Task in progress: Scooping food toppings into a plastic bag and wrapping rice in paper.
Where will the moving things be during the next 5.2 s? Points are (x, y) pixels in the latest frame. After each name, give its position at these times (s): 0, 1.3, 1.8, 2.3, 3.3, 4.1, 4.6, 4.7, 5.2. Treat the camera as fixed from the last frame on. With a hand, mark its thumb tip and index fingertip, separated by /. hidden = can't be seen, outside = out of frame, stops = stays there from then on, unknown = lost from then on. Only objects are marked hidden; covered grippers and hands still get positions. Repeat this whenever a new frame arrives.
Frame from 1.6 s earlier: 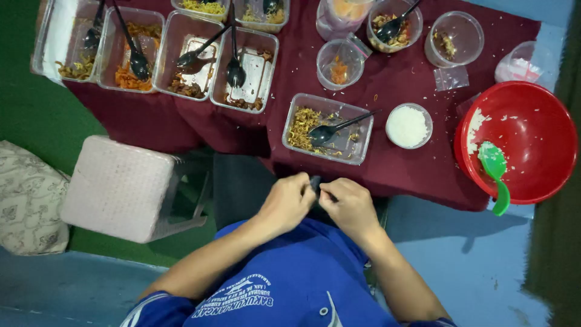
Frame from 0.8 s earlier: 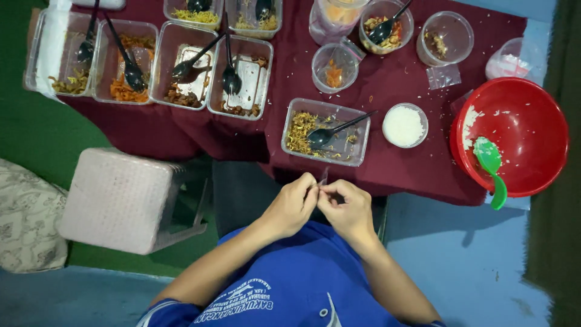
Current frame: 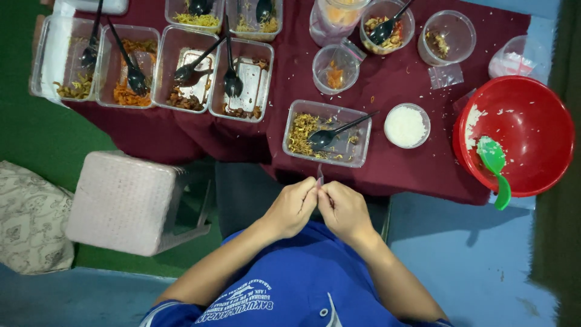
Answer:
small zip bag for brown shredded topping: (320, 177) (320, 176) (315, 174) (308, 178) (291, 148) (300, 155) (303, 152) (304, 151) (304, 139)
black plastic spork: (337, 131) (337, 131) (337, 131) (337, 131) (343, 132) (335, 139) (338, 134) (342, 133) (374, 131)
left hand: (314, 189)/(311, 201) (323, 186)/(325, 182) (316, 182)/(316, 182) (309, 185)/(307, 182) (286, 152)/(286, 151) (297, 163)/(295, 162) (301, 162)/(297, 156) (301, 161)/(295, 156) (303, 141)/(300, 137)
right hand: (317, 190)/(321, 198) (314, 202)/(331, 168) (323, 180)/(329, 169) (347, 147)/(354, 146) (359, 132)/(354, 130) (345, 139)/(341, 135) (352, 134)/(347, 131) (356, 134)/(351, 132) (395, 134)/(388, 128)

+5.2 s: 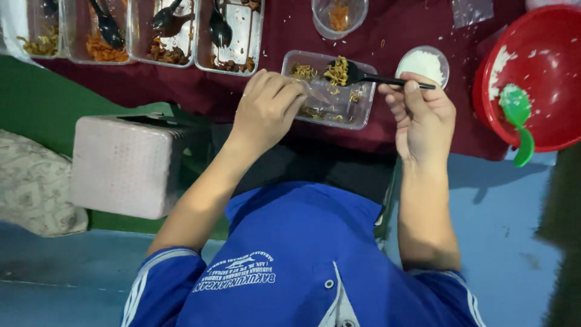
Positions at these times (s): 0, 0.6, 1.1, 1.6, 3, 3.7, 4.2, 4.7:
small zip bag for brown shredded topping: (306, 93) (312, 88) (321, 91) (318, 92) (319, 98) hidden hidden hidden
black plastic spork: (386, 80) (389, 80) (342, 76) (338, 86) (342, 92) (347, 85) stops
left hand: (305, 95)/(302, 90) (307, 86)/(307, 91) (317, 95)/(319, 97) (314, 96)/(315, 94) (313, 100)/(315, 101) (325, 100)/(324, 92) (316, 91)/(323, 80) (318, 100)/(321, 95)
right hand: (411, 83)/(403, 76) (411, 75)/(407, 73) (346, 70)/(337, 71) (335, 89)/(328, 80) (342, 91)/(333, 88) (353, 83)/(346, 77) (361, 81)/(352, 76) (358, 81)/(349, 77)

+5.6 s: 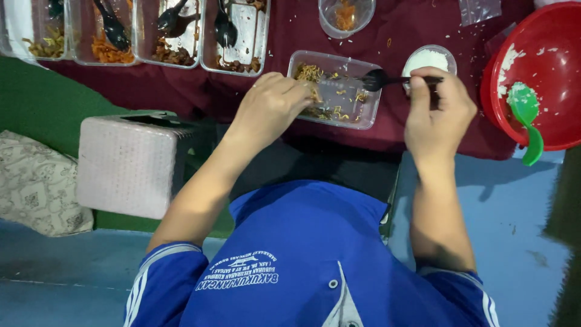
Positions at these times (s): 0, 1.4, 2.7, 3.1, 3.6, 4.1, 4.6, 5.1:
small zip bag for brown shredded topping: (312, 94) (312, 92) (325, 86) (325, 87) (330, 87) (328, 90) stops
black plastic spork: (399, 80) (369, 73) (380, 84) (374, 91) (352, 95) (359, 93) (367, 90) (366, 85)
left hand: (309, 100)/(308, 94) (304, 99)/(307, 96) (319, 90)/(319, 93) (304, 88)/(311, 97) (325, 96)/(319, 99) (327, 100)/(328, 98) (327, 100)/(318, 95) (321, 101)/(323, 86)
right hand: (421, 77)/(415, 75) (396, 78)/(391, 71) (407, 87)/(400, 81) (391, 93)/(388, 89) (349, 102)/(345, 91) (349, 103)/(342, 94) (379, 92)/(376, 92) (384, 89)/(381, 90)

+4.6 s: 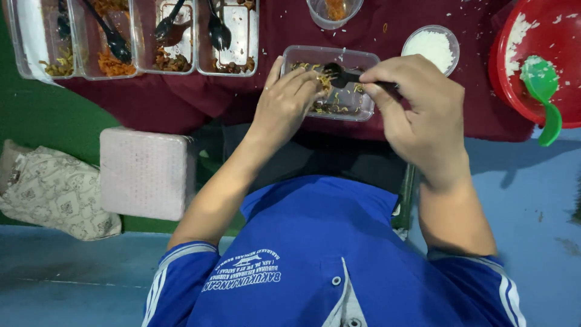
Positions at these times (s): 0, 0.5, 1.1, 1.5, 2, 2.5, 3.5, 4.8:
small zip bag for brown shredded topping: (322, 86) (321, 86) (305, 81) (332, 131) (332, 132) (326, 136) (331, 139) (367, 32)
black plastic spork: (361, 79) (361, 74) (357, 96) (351, 92) stops
left hand: (324, 93)/(314, 89) (319, 94)/(319, 80) (325, 80)/(319, 75) (342, 137)/(343, 130) (330, 136)/(330, 132) (319, 135)/(319, 134) (335, 138)/(333, 138) (297, 128)/(297, 125)
right hand: (368, 80)/(364, 81) (374, 77)/(371, 78) (358, 120)/(380, 89) (344, 131)/(342, 128) (334, 136)/(334, 134) (326, 138)/(329, 138) (341, 138)/(346, 139) (386, 26)/(382, 24)

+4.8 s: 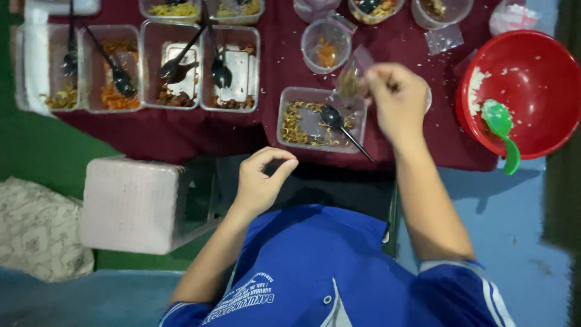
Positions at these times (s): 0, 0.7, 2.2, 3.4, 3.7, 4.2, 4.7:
small zip bag for brown shredded topping: (352, 78) (322, 49) (322, 49) (322, 49) (322, 49) (321, 81) (313, 83)
black plastic spork: (345, 131) (345, 131) outside outside stops
clear rectangular tub of brown shredded topping: (321, 120) (320, 123) outside stops
small clear round cup: (326, 46) (326, 46) (326, 46) (326, 46) (319, 60) (323, 82) (318, 80)
small zip bag of orange topping: (327, 51) (327, 51) (327, 51) (327, 51) (327, 51) (326, 89) (321, 86)
left hand: (294, 161)/(294, 158) (281, 118)/(280, 116) (96, 6)/(91, 17) (308, 84)/(316, 62) (314, 82)/(311, 84) (293, 75)/(333, 60) (308, 82)/(307, 81)
right hand: (370, 75)/(366, 74) (390, 156)/(386, 159) (364, 168)/(363, 164) (396, 135)/(420, 115) (390, 139)/(414, 121) (344, 114)/(362, 84) (336, 74)/(338, 71)

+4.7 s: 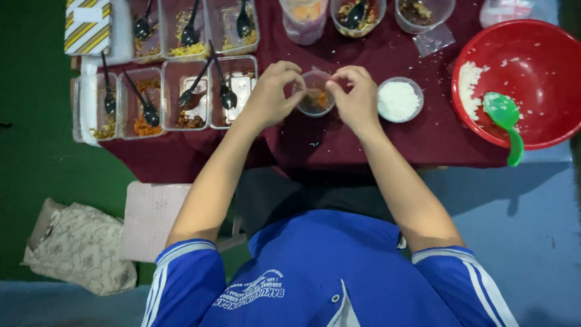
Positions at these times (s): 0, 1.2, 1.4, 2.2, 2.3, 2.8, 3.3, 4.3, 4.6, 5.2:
small zip bag for brown shredded topping: (310, 94) (306, 119) (299, 115) (276, 147) (273, 153) (296, 155) (300, 95) (268, 40) (373, 50) outside
small zip bag of orange topping: (320, 96) (327, 117) (321, 111) (292, 141) (290, 147) (312, 154) (321, 109) (310, 73) (393, 92) outside
round plastic cup of white rice: (399, 100) (399, 100) (399, 100) (386, 122) (385, 138) (409, 184) (385, 102) (417, 107) (523, 151) outside
left hand: (304, 93)/(302, 92) (311, 105)/(310, 108) (301, 100)/(303, 100) (266, 139)/(275, 139) (263, 145)/(275, 144) (287, 144)/(301, 145) (298, 84)/(307, 87) (271, 11)/(285, 25) (382, 28)/(384, 39) outside
right hand: (330, 83)/(331, 80) (362, 115)/(372, 107) (397, 132)/(429, 119) (365, 138)/(412, 105) (363, 154)/(414, 121) (379, 195)/(441, 171) (357, 124)/(419, 79) (354, 124)/(496, 85) (449, 156)/outside outside

